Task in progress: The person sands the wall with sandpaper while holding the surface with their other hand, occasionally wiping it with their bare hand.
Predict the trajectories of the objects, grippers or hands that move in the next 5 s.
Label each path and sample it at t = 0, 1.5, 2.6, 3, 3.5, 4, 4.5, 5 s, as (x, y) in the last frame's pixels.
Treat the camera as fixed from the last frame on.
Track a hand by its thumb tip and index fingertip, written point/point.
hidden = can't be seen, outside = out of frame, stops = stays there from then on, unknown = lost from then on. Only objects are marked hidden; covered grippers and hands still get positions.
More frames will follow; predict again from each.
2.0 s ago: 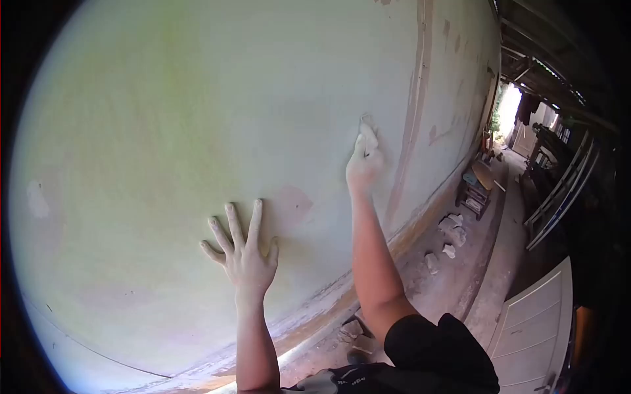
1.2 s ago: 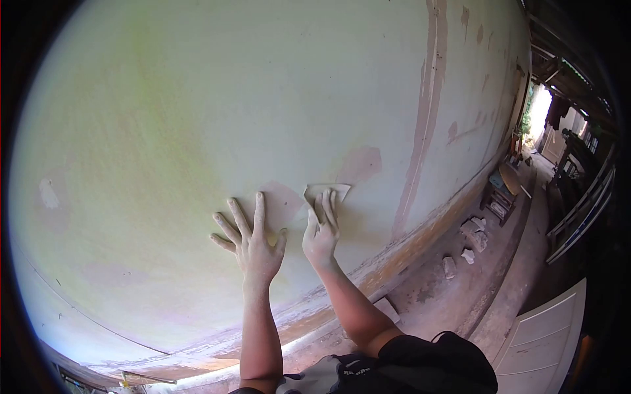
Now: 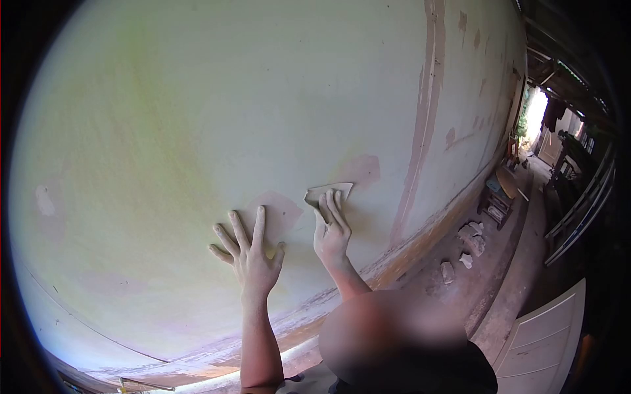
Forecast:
folded piece of sandpaper: (328, 194) (403, 158) (408, 180) (384, 185) (354, 211) (365, 205) (333, 203) (361, 182)
right hand: (317, 207)/(322, 192) (383, 161)/(388, 152) (396, 181)/(395, 173) (374, 195)/(377, 185) (333, 229)/(344, 210) (355, 213)/(363, 192) (327, 209)/(324, 199) (344, 193)/(345, 177)

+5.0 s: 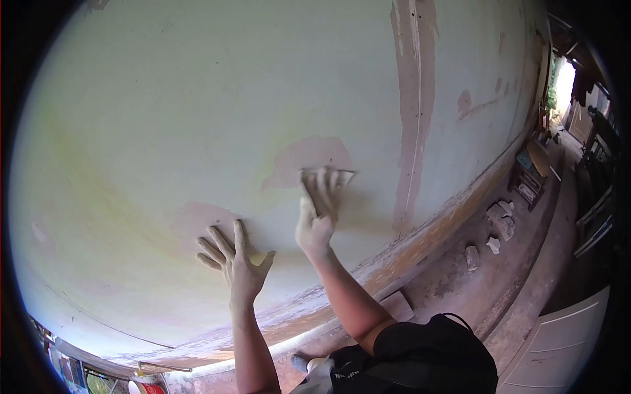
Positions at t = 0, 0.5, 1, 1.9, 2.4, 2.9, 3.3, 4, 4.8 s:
folded piece of sandpaper: (325, 180) (399, 180) (369, 186) (253, 235) (237, 180) (337, 194) (373, 224) (397, 218) (391, 142)
left hand: (268, 254)/(234, 221) (269, 257)/(234, 223) (164, 219)/(138, 194) (175, 258)/(158, 240) (167, 264)/(149, 244) (193, 246)/(194, 224) (241, 238)/(249, 221) (298, 216)/(305, 196) (328, 207)/(337, 184)
right hand: (303, 196)/(305, 177) (392, 179)/(396, 164) (362, 189)/(365, 170) (240, 245)/(254, 217) (216, 196)/(226, 162) (322, 191)/(347, 174) (364, 211)/(380, 201) (393, 212)/(406, 210) (387, 149)/(388, 140)

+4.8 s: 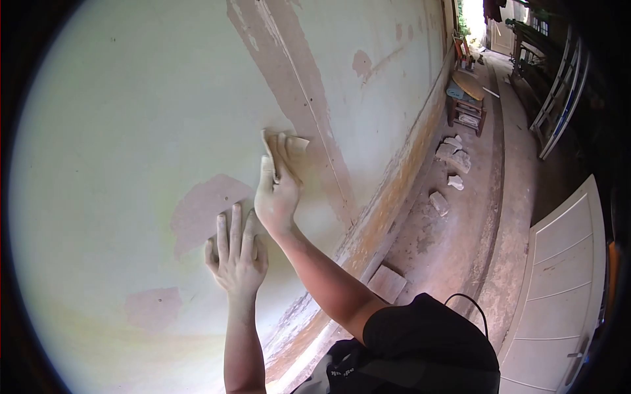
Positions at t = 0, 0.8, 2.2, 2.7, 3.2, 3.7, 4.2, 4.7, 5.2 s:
folded piece of sandpaper: (283, 147) (305, 176) (341, 217) (347, 223) (348, 227) (280, 219) (217, 269) (238, 219) (303, 160)
left hand: (250, 240)/(247, 216) (221, 256)/(205, 234) (247, 253)/(241, 234) (246, 265)/(244, 239) (256, 264)/(251, 238) (236, 288)/(218, 261) (166, 319)/(133, 317) (182, 316)/(151, 310) (182, 326)/(151, 318)
right hand: (279, 158)/(280, 146) (291, 190)/(294, 174) (333, 216)/(331, 223) (340, 223)/(339, 229) (340, 230)/(343, 228) (265, 245)/(267, 221) (203, 298)/(193, 272) (219, 236)/(231, 202) (285, 162)/(310, 147)

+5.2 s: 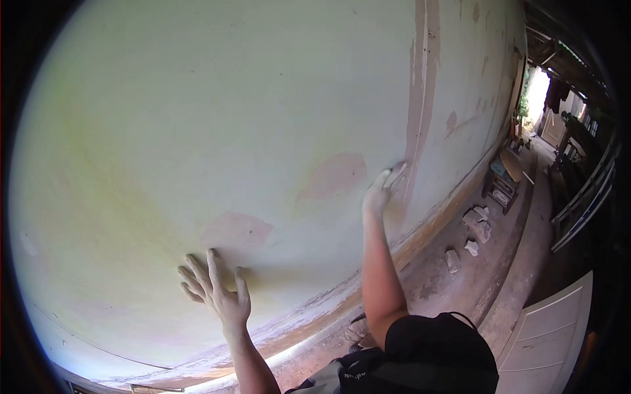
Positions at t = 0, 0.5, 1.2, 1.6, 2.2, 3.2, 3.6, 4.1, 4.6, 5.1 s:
folded piece of sandpaper: (395, 174) (387, 195) (385, 190) (309, 235) (291, 244) (355, 193) (382, 181) (339, 213) (271, 247) (380, 186)
left hand: (237, 271)/(209, 251) (229, 282)/(193, 263) (230, 286)/(195, 263) (237, 282)/(187, 263) (251, 278)/(191, 265) (256, 285)/(207, 265) (255, 289)/(210, 263) (243, 270)/(193, 261) (251, 275)/(203, 261) (237, 285)/(200, 269)
right hand: (385, 169)/(400, 167) (360, 194)/(379, 184) (378, 183)/(392, 179) (293, 240)/(299, 214) (279, 252)/(287, 225) (340, 189)/(367, 175) (369, 180)/(386, 169) (323, 213)/(345, 190) (259, 256)/(269, 228) (368, 182)/(389, 172)

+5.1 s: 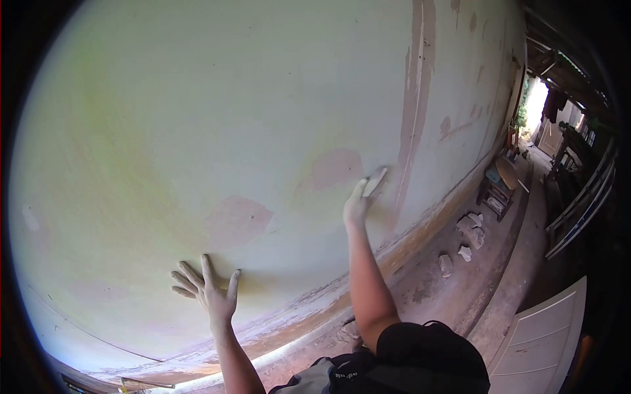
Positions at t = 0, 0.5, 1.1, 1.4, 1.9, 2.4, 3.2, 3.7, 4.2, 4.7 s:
folded piece of sandpaper: (375, 182) (370, 192) (339, 205) (392, 181) (356, 196) (348, 198) (291, 227) (407, 170) (260, 241) (381, 173)
left hand: (236, 272)/(201, 254) (236, 273)/(198, 255) (244, 278)/(200, 255) (249, 277)/(197, 251) (248, 275)/(204, 251) (247, 276)/(201, 250) (253, 272)/(202, 250) (261, 266)/(211, 246) (241, 275)/(193, 255) (244, 268)/(189, 244)
right hand: (364, 178)/(384, 170) (361, 192)/(375, 181) (323, 205)/(345, 188) (383, 177)/(391, 175) (349, 198)/(362, 179) (340, 198)/(359, 185) (277, 235)/(294, 210) (397, 169)/(396, 169) (253, 247)/(264, 219) (374, 168)/(390, 161)

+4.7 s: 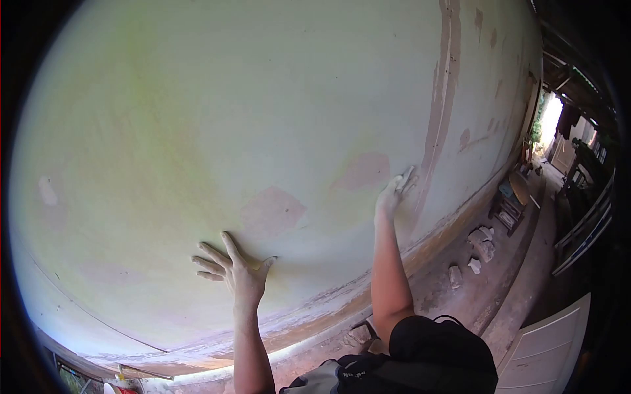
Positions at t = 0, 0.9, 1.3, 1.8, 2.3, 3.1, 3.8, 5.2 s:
folded piece of sandpaper: (404, 179) (308, 217) (344, 221) (259, 255) (255, 249) (314, 230) (329, 213) (260, 248)
left hand: (269, 261)/(217, 234) (238, 270)/(200, 248) (219, 274)/(173, 258) (214, 288)/(182, 261) (209, 292)/(177, 262) (210, 291)/(174, 261) unknown
right hand: (399, 173)/(413, 169) (296, 217)/(319, 191) (331, 223)/(341, 199) (249, 252)/(278, 234) (240, 246)/(270, 227) (299, 223)/(330, 215) (315, 208)/(342, 197) (243, 246)/(269, 228)

